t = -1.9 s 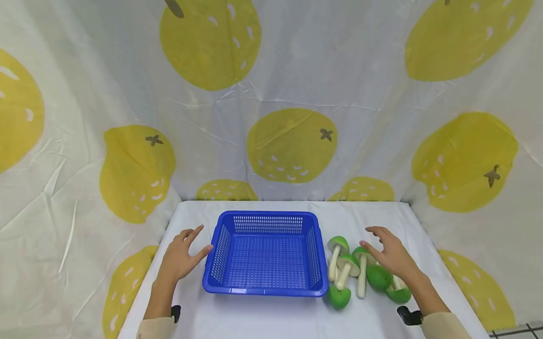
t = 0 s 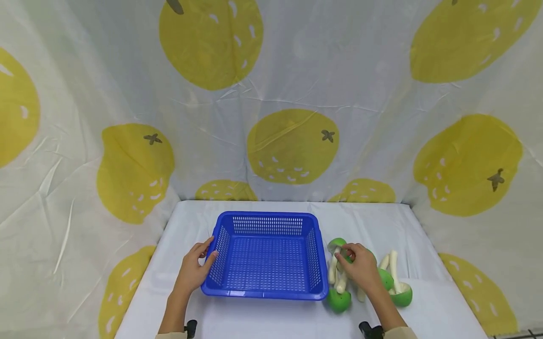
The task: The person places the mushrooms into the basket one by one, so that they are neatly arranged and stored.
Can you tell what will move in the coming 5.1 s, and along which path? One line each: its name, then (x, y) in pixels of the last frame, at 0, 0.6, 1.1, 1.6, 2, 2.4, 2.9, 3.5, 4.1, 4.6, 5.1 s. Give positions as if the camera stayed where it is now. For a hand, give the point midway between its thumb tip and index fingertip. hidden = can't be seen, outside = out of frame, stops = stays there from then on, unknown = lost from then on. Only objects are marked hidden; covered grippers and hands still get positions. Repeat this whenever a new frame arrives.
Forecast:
green-capped toy mushroom: (334, 258) (334, 258) (334, 258) (336, 256) (336, 254) (336, 251) (336, 244) (339, 240) (334, 235) (324, 232) (314, 231)
right hand: (345, 254) (341, 260) (341, 260) (341, 261) (342, 261) (341, 256) (341, 248) (344, 244) (340, 239) (330, 235) (320, 234)

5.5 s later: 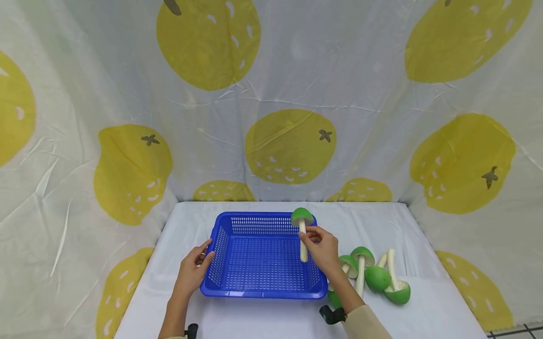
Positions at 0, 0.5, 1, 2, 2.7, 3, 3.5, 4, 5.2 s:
green-capped toy mushroom: (303, 230) (287, 228) (275, 233) (259, 235) (254, 238) (251, 240) (248, 244) (247, 248) (245, 251)
right hand: (307, 232) (291, 232) (280, 236) (263, 238) (258, 241) (256, 244) (251, 248) (252, 253) (251, 257)

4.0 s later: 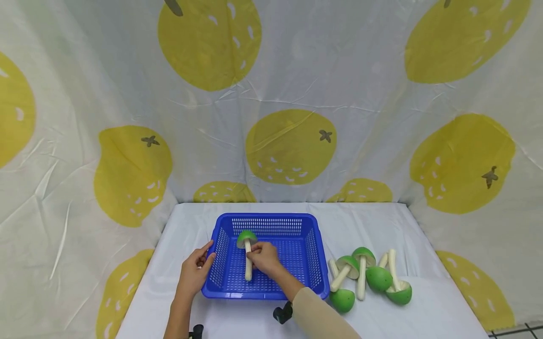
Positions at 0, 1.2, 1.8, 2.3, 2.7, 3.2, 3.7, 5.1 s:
right hand: (253, 254) (252, 258) (266, 251) (282, 246) (294, 243) (314, 238) (331, 235) (350, 254)

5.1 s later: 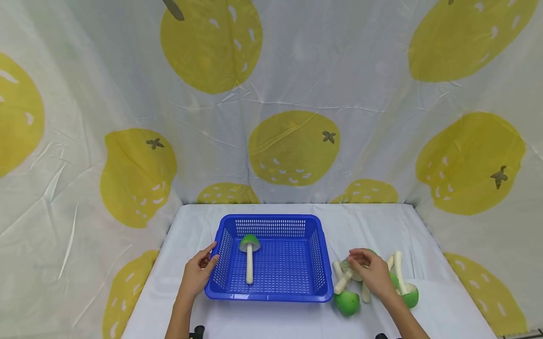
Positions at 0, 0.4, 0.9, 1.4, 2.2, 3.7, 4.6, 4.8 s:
green-capped toy mushroom: (347, 276) (347, 276) (347, 276) (347, 276) (345, 273) (349, 258) (338, 247) (334, 245)
right hand: (355, 256) (356, 262) (357, 273) (353, 279) (350, 279) (355, 261) (344, 250) (340, 247)

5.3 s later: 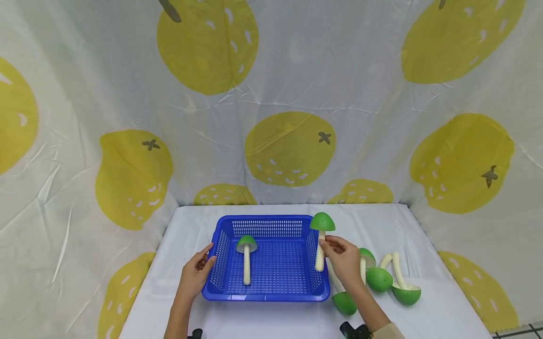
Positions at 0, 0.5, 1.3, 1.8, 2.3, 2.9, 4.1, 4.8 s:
green-capped toy mushroom: (322, 237) (313, 235) (298, 231) (292, 233) (283, 236) (276, 241) (271, 250) (272, 255)
right hand: (328, 240) (319, 238) (304, 234) (297, 236) (288, 239) (281, 245) (277, 255) (279, 260)

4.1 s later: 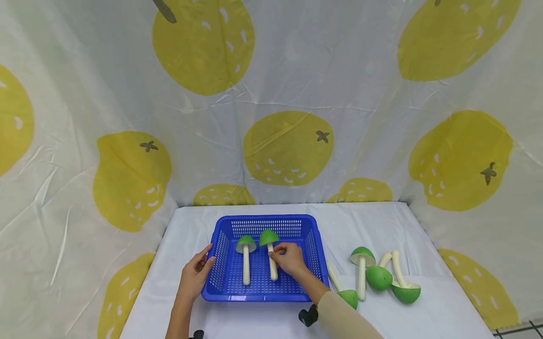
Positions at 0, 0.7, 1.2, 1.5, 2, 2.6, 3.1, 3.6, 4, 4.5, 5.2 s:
right hand: (277, 254) (278, 260) (280, 259) (282, 257) (287, 252) (292, 249) (301, 243) (310, 240) (320, 237) (334, 237) (345, 243)

